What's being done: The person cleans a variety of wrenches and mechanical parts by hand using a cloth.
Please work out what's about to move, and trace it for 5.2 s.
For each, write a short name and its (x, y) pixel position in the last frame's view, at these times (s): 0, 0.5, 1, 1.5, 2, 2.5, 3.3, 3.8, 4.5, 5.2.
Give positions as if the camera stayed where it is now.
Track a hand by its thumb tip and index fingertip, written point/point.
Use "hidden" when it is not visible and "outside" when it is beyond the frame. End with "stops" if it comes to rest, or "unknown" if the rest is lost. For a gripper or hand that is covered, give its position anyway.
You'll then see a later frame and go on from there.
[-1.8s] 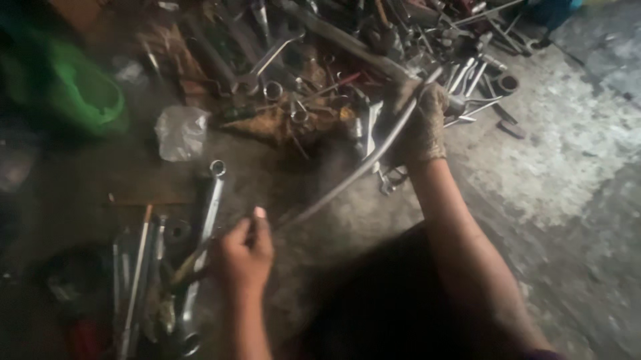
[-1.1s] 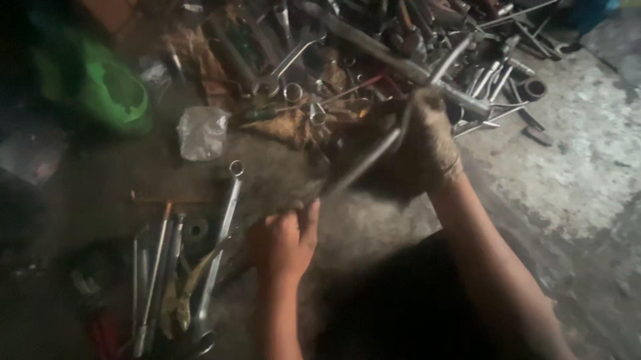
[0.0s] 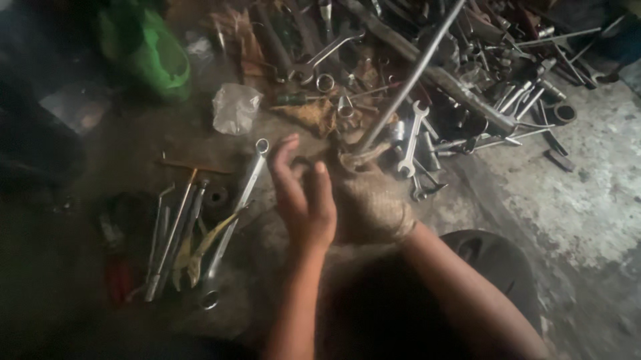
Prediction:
long bent metal rod: (381, 125) (380, 91) (344, 173) (318, 181) (251, 204) (108, 253) (136, 206) (172, 202) (177, 217) (177, 217)
dirty beige cloth: (369, 200) (393, 186) (378, 186) (372, 154) (461, 135) (453, 128) (424, 128) (432, 127) (431, 122) (358, 155)
left hand: (316, 167)/(290, 143) (289, 162)/(284, 134) (318, 172)/(309, 164) (283, 169)/(305, 182) (159, 204)/(188, 214) outside/(23, 251) (148, 202)/(135, 213) (194, 187)/(176, 192) (95, 203)/(74, 194) (337, 163)/(342, 145)
right hand: (333, 189)/(336, 161) (358, 158)/(350, 146) (356, 183)/(370, 185) (354, 180)/(352, 161) (481, 124)/(477, 109) (468, 119)/(469, 112) (437, 112)/(433, 103) (446, 113)/(435, 106) (468, 105)/(455, 102) (338, 184)/(344, 158)

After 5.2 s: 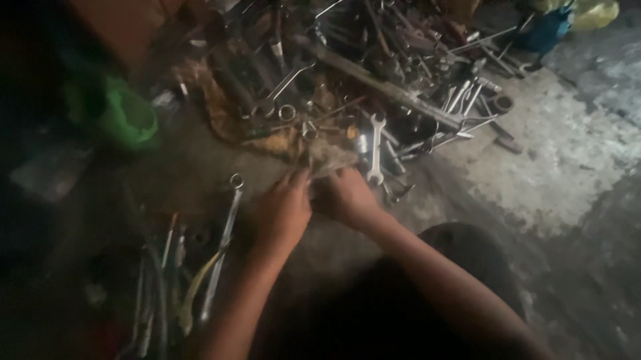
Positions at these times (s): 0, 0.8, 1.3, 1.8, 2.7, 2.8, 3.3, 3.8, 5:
dirty beige cloth: (329, 170) (505, 97) (490, 106) (360, 172) (345, 189) (343, 185) (380, 182) (375, 180) (351, 186)
large chrome socket: (362, 145) (362, 145) (381, 131) (320, 150) (295, 185) (298, 179) (336, 164) (317, 168) (318, 177)
left hand: (309, 181)/(311, 163) (394, 201)/(396, 189) (381, 148)/(378, 121) (318, 159)/(314, 150) (289, 164)/(291, 183) (298, 163)/(298, 178) (350, 171)/(335, 171) (324, 171)/(311, 163) (310, 172)/(315, 167)
right hand: (317, 200)/(318, 175) (479, 94)/(487, 92) (463, 79)/(470, 75) (331, 163)/(331, 134) (325, 185)/(312, 182) (324, 187)/(310, 183) (336, 185)/(331, 162) (375, 186)/(355, 173) (325, 185)/(331, 175)

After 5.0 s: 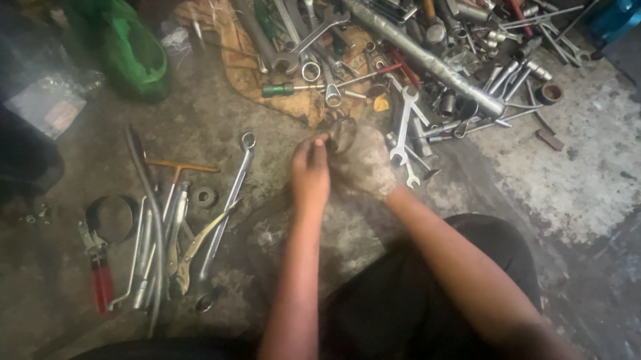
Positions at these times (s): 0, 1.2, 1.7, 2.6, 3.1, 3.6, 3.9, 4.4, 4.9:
dirty beige cloth: (361, 160) (357, 176) (368, 166) (365, 156) (374, 140) (398, 123) (378, 136) (384, 143) (384, 144)
large chrome socket: (329, 146) (318, 163) (321, 154) (322, 145) (300, 154) (172, 249) (164, 268) stops
left hand: (319, 140)/(325, 135) (301, 144)/(309, 146) (310, 141)/(307, 145) (319, 144)/(315, 147) (300, 155)/(289, 148) (229, 190)/(222, 179) (372, 174)/(360, 143) (387, 173)/(380, 148) (387, 174)/(381, 149)
right hand: (333, 156)/(340, 146) (320, 174)/(314, 170) (341, 159)/(337, 143) (331, 150)/(331, 155) (353, 140)/(355, 124) (371, 121)/(366, 115) (357, 127)/(359, 109) (359, 137)/(370, 140) (351, 137)/(362, 138)

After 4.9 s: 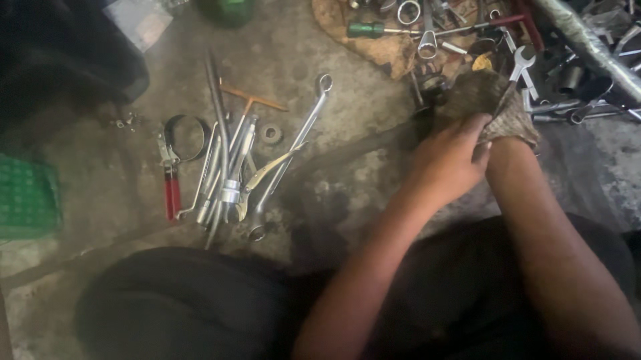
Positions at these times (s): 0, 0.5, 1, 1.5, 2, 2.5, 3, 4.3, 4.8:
dirty beige cloth: (486, 110) (512, 99) (617, 86) (623, 93) (576, 94) (462, 131) (496, 112) (527, 101) (517, 92)
double open-ended silver wrench: (504, 98) (510, 86) (514, 78) (488, 82) (453, 87) (418, 79) (463, 99) (454, 108) (445, 111)
left hand: (488, 144)/(488, 113) (440, 112)/(437, 107) (499, 127)/(485, 115) (502, 125)/(493, 124) (419, 107)/(426, 104) (410, 126)/(398, 108) (439, 136)/(434, 109) (416, 127)/(422, 91) (415, 127)/(424, 94)
right hand: (448, 95)/(461, 99) (479, 75)/(497, 78) (572, 71)/(633, 76) (613, 63)/outside (556, 85)/(575, 94) (442, 140)/(428, 105) (454, 143)/(464, 80) (493, 110)/(523, 52) (517, 57)/(531, 35)

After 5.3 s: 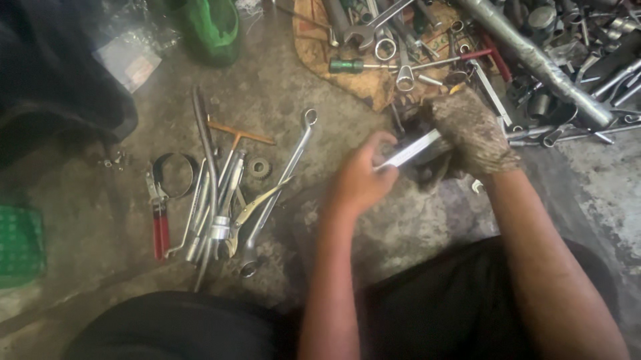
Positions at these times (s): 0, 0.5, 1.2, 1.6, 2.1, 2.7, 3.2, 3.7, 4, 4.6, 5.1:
dirty beige cloth: (471, 135) (512, 131) (445, 148) (458, 145) (434, 148) (457, 153) (508, 135) (630, 113) outside (607, 115) (411, 162)
double open-ended silver wrench: (413, 150) (92, 213) (361, 105) (367, 155) (360, 168) (363, 159) (274, 159) (255, 225) stops
small metal socket: (465, 132) (465, 132) (465, 132) (465, 132) (465, 132) (465, 132) (465, 132) (465, 132) (465, 132) (455, 130) (373, 161)
left hand: (393, 168)/(391, 145) (126, 157)/(126, 148) (404, 114)/(396, 117) (391, 136)/(393, 137) (389, 141)/(400, 140) (399, 132)/(413, 129) (291, 172)/(270, 187) (392, 171)/(369, 169) (477, 135)/(487, 123) (461, 138)/(457, 121) (390, 155)/(388, 144)
right hand: (433, 114)/(424, 113) (525, 92)/(524, 84) (419, 150)/(414, 132) (425, 143)/(418, 121) (407, 142)/(404, 121) (434, 132)/(433, 117) (533, 80)/(520, 81) outside outside (613, 79)/(611, 82) (390, 154)/(385, 145)

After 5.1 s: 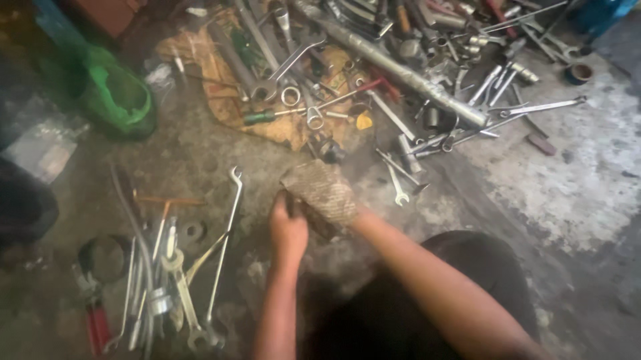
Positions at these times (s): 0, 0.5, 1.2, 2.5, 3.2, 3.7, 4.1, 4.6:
dirty beige cloth: (322, 195) (339, 189) (336, 181) (333, 180) (336, 186) (326, 192) (334, 182) (344, 165)
small metal socket: (293, 200) (294, 186) (310, 187) (300, 179) (294, 185) (291, 184) (282, 184) hidden
left hand: (297, 196)/(294, 185) (296, 188)/(288, 182) (308, 185)/(312, 185) (296, 181)/(294, 182) (291, 181)/(290, 187) (281, 178)/(286, 180) (266, 180)/(278, 188) (162, 216)/(145, 210)
right hand: (301, 192)/(297, 185) (320, 191)/(310, 176) (314, 174)/(308, 173) (308, 185)/(312, 183) (322, 183)/(313, 175) (309, 188)/(305, 177) (314, 173)/(306, 164) (339, 139)/(335, 127)

